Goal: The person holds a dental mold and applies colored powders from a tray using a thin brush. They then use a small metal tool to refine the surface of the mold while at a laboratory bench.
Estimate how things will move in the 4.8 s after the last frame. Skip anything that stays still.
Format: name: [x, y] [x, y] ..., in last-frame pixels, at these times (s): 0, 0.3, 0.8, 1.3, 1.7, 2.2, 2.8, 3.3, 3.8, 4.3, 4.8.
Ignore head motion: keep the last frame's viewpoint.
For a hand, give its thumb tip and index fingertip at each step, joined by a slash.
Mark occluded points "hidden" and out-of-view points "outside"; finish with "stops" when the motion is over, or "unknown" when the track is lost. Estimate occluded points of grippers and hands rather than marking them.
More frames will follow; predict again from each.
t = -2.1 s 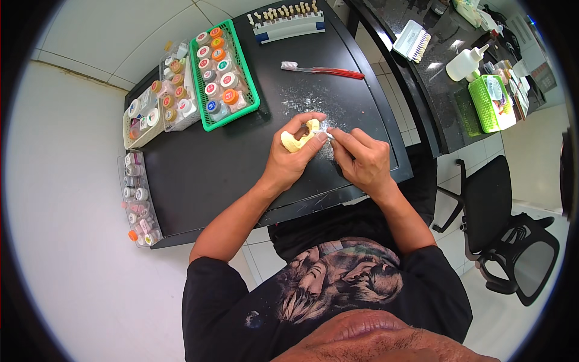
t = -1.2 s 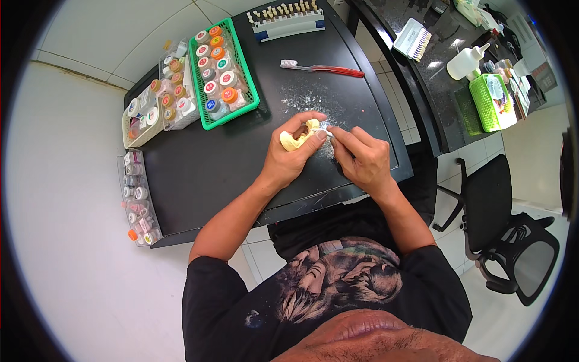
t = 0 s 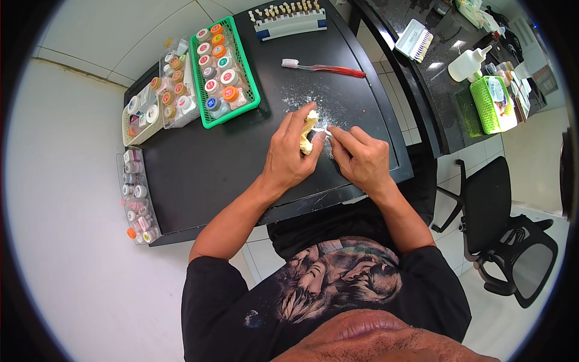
left hand: [320, 134]/[314, 104] [323, 133]/[316, 107] [324, 131]/[314, 111] [322, 131]/[313, 114] [327, 131]/[315, 105] [323, 132]/[316, 115] [324, 132]/[318, 111] [324, 131]/[317, 116] [325, 130]/[315, 106] [324, 131]/[316, 111] [324, 130]/[315, 115]

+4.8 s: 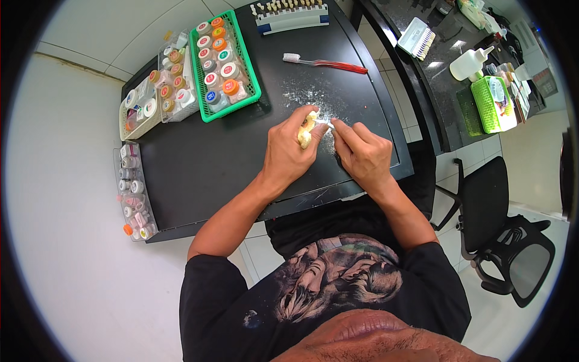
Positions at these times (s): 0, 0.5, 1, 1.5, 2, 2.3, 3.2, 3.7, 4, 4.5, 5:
yellow dental mold: [307, 129] [309, 127] [292, 105] [293, 110] [294, 111] [294, 111] [296, 122] stops
small metal carving tool: [328, 124] [331, 119] [311, 37] [316, 69] [326, 61] [340, 49] [322, 122] [319, 125] [319, 123] [322, 115] [320, 121]
left hand: [325, 125]/[316, 110] [327, 122]/[318, 105] [290, 102]/[291, 78] [294, 101]/[292, 79] [285, 101]/[295, 81] [279, 100]/[296, 83] [311, 117]/[306, 107] [311, 120]/[305, 107] [309, 120]/[302, 104] [307, 123]/[302, 107] [310, 118]/[306, 104]
right hand: [335, 134]/[334, 122] [338, 127]/[339, 116] [321, 45]/[315, 46] [318, 74]/[317, 74] [326, 63]/[325, 66] [341, 53]/[333, 57] [328, 126]/[324, 118] [326, 130]/[323, 123] [325, 128]/[322, 120] [328, 124]/[324, 114] [327, 126]/[324, 119]

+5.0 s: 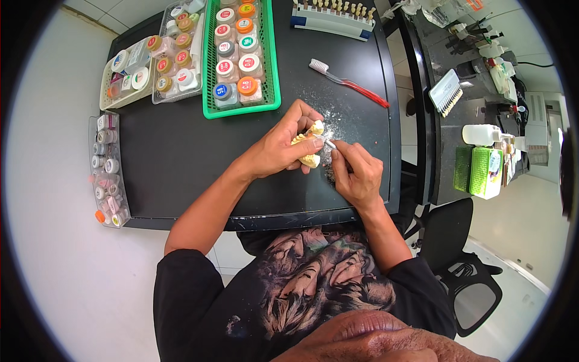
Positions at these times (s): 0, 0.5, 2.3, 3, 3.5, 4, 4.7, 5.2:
left hand: [323, 142]/[320, 121] [322, 138]/[324, 117] [323, 140]/[329, 135] [324, 140]/[329, 134] [323, 139]/[327, 135] [323, 138]/[324, 135] [322, 138]/[321, 139] [323, 138]/[321, 140]

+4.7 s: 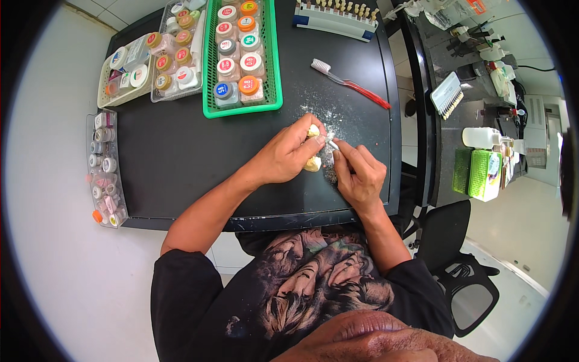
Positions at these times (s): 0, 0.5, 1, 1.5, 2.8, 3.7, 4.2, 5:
small metal carving tool: [332, 144] [332, 143] [334, 142] [332, 145] hidden [337, 138] [338, 140] [361, 150]
left hand: [323, 138]/[322, 139] [323, 138]/[321, 140] [324, 136]/[323, 136] [322, 138]/[323, 134] [327, 143]/[326, 141] [315, 128]/[334, 125] [315, 133]/[333, 121] [320, 134]/[343, 121]

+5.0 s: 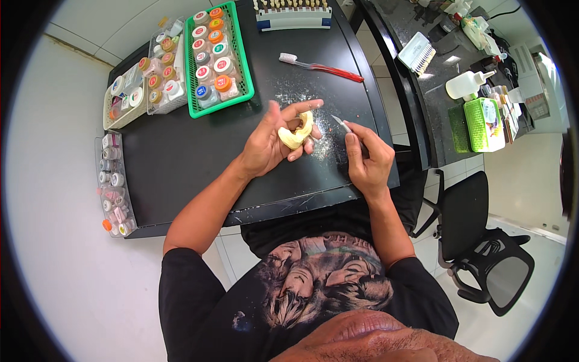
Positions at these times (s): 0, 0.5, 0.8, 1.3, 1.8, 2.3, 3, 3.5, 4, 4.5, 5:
small metal carving tool: [342, 124] [326, 134] stops
left hand: [293, 112]/[318, 101] [318, 142]/[319, 106] [316, 139]/[317, 112] [318, 137]/[319, 121] [318, 135]/[320, 125] [319, 137]/[319, 123] [319, 136]/[317, 125] [317, 137]/[317, 119] [319, 134]/[316, 123] [322, 141]/[317, 108] [315, 138]/[315, 108]
right hand: [348, 132]/[347, 124] [332, 141]/[334, 138] stops

